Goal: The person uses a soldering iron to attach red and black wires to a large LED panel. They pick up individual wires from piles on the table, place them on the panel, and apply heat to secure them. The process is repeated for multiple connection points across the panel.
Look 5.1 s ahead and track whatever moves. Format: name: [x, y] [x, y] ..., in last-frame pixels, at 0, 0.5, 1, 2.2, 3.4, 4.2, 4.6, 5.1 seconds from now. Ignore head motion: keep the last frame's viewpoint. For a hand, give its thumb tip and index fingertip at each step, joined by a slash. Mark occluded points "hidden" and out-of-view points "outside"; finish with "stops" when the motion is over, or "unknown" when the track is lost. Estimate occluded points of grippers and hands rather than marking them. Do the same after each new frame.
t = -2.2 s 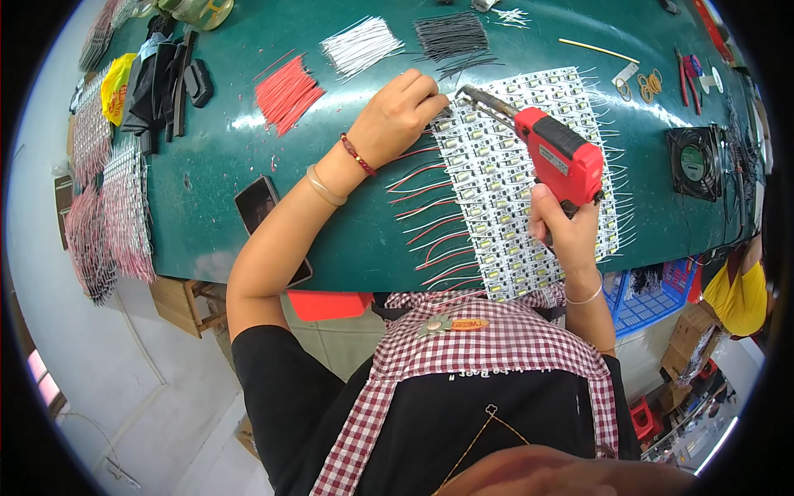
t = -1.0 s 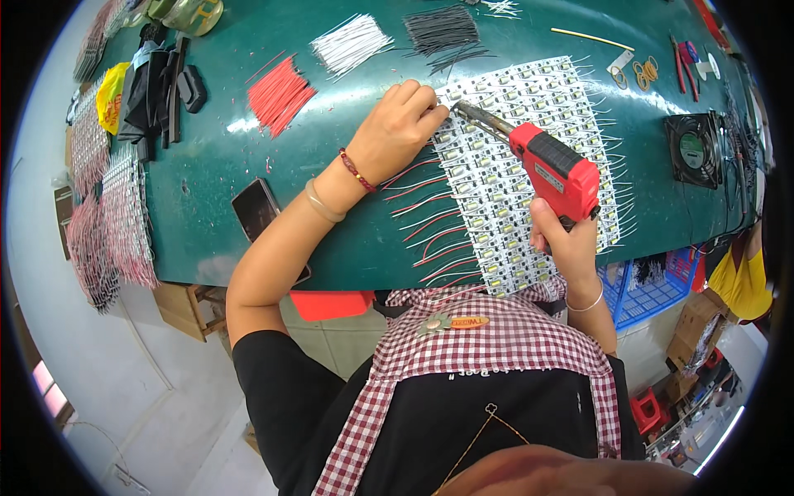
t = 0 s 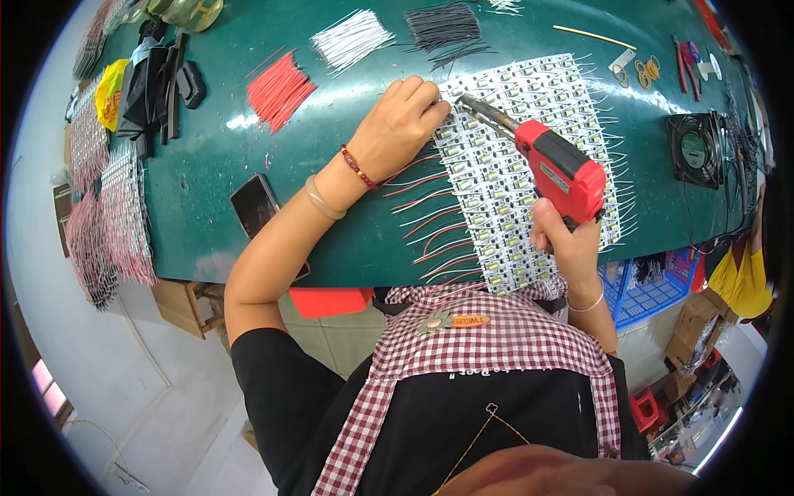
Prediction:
red soldering gun: [553, 161] [560, 158] [571, 154] [738, 258] [560, 183] [562, 181] [578, 166] [573, 167]
left hand: [427, 118]/[445, 109] [428, 118]/[443, 109] [430, 118]/[446, 110] [428, 132]/[431, 125] [440, 138]/[457, 128] stops
right hand: [535, 201]/[536, 203] [542, 197]/[536, 180] [557, 192]/[546, 175] [726, 252]/[722, 227] [540, 220]/[545, 215] [545, 216]/[547, 209] [567, 196]/[556, 191] [561, 199]/[553, 196]

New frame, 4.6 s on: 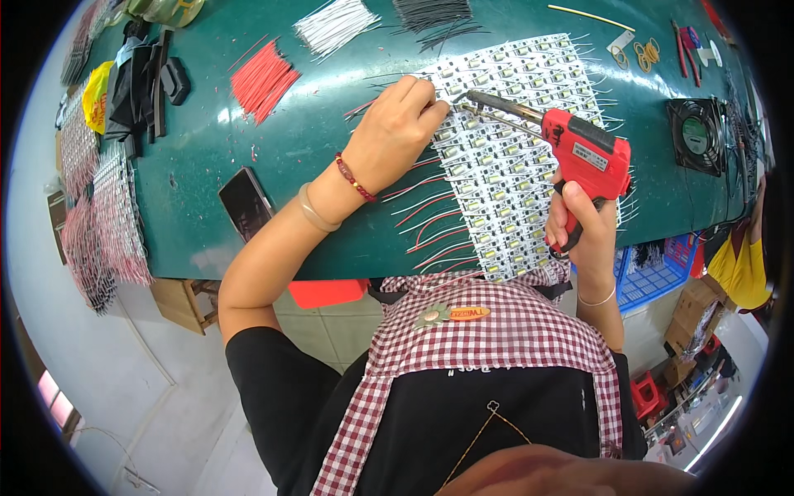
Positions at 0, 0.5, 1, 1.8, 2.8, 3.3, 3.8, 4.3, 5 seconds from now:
red soldering gun: [578, 149] [573, 150] [575, 156] [565, 196] [559, 198] [572, 195] [562, 197] [567, 198] hidden
left hand: [423, 120]/[444, 108] [424, 118]/[443, 108] [424, 118]/[442, 109] [432, 138]/[448, 127] stops
right hand: [566, 182]/[554, 177] [560, 185]/[552, 182] [560, 193]/[550, 175] [542, 232]/[540, 230] [536, 234]/[542, 219] [549, 230]/[545, 204] [542, 233]/[541, 217] [544, 232]/[542, 214] unknown

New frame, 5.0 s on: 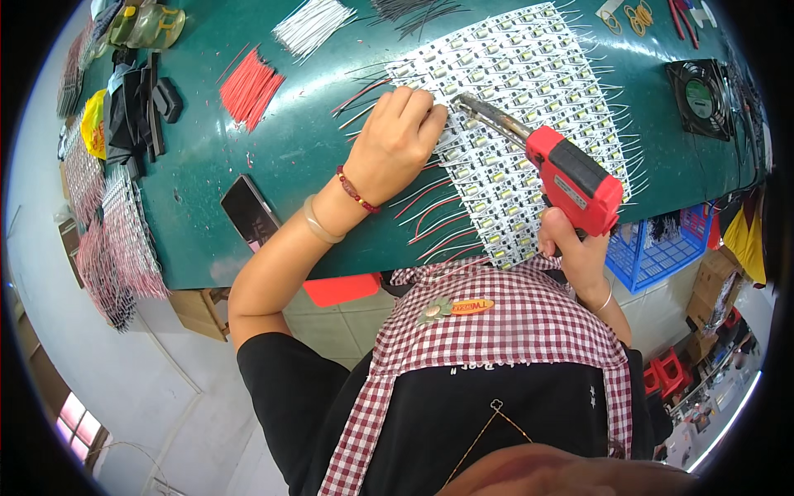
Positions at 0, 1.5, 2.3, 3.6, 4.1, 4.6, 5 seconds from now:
red soldering gun: hidden [571, 171] [583, 186] [581, 195] [587, 208] [567, 221] [571, 221]
left hand: [425, 127]/[441, 112] [423, 126]/[441, 111] [421, 147]/[446, 131] [429, 142]/[452, 128] [437, 156]/[457, 144] stops

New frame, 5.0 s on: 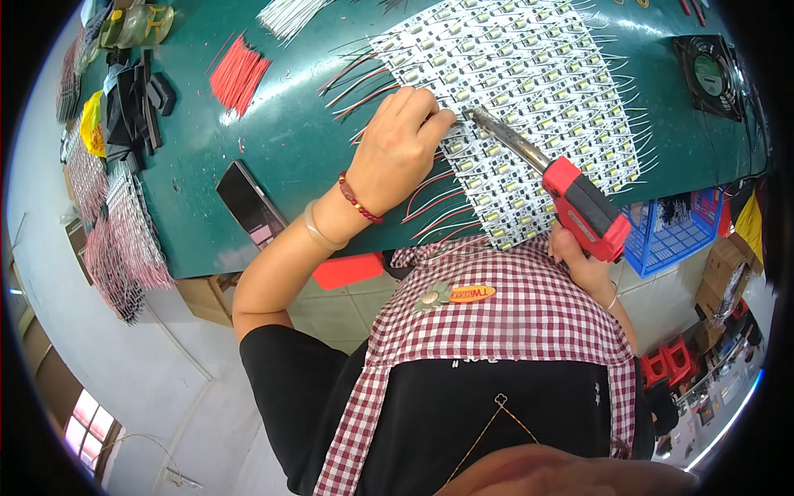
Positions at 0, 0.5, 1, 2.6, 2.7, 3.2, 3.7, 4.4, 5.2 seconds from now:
red soldering gun: [576, 200] [581, 200] [591, 207] [580, 216] [590, 215] [595, 218] [583, 229] [595, 228] [585, 242]
left hand: [433, 127]/[449, 116] [435, 129]/[451, 118] [438, 154]/[457, 142] [445, 139]/[458, 132] [444, 140]/[457, 132] [444, 154]/[464, 146] [449, 164]/[470, 154] [453, 168]/[474, 159] [463, 182]/[481, 172]
right hand: [550, 238]/[547, 223] [555, 237]/[550, 226] [565, 242]/[561, 210] [553, 247]/[552, 234] [559, 249]/[555, 242] [566, 252]/[560, 250] [559, 262]/[557, 247] [568, 260]/[563, 254] [563, 273]/[565, 262]

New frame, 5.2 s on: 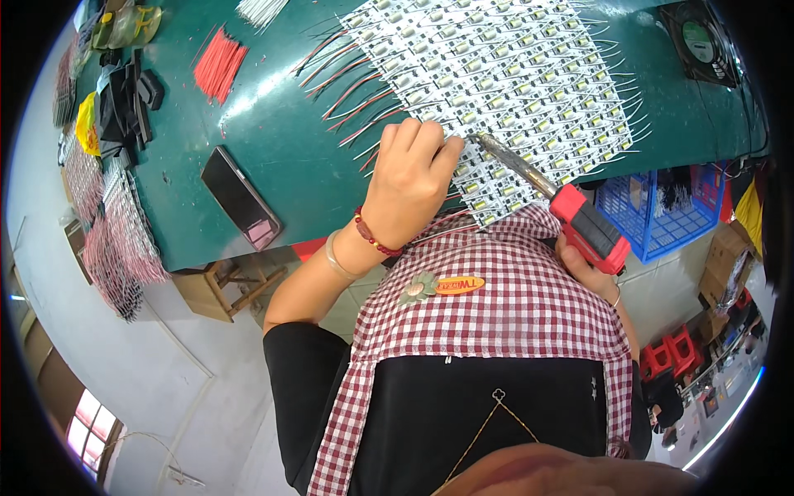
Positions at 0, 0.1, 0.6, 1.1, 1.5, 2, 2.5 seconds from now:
red soldering gun: [579, 219] [585, 220] [592, 218] [575, 216] [608, 209] [763, 227] [753, 155]
left hand: [442, 156]/[460, 144] [443, 156]/[460, 144] [443, 154]/[457, 143] [444, 150]/[457, 141] [443, 151]/[456, 142] [354, 180]/[362, 172] [446, 249]/[449, 251]
right hand: [557, 253]/[559, 242] [558, 255]/[560, 244] [560, 253]/[559, 239] [554, 250]/[556, 239] [587, 240]/[577, 214] [748, 214]/[748, 188] [744, 140]/[735, 132]

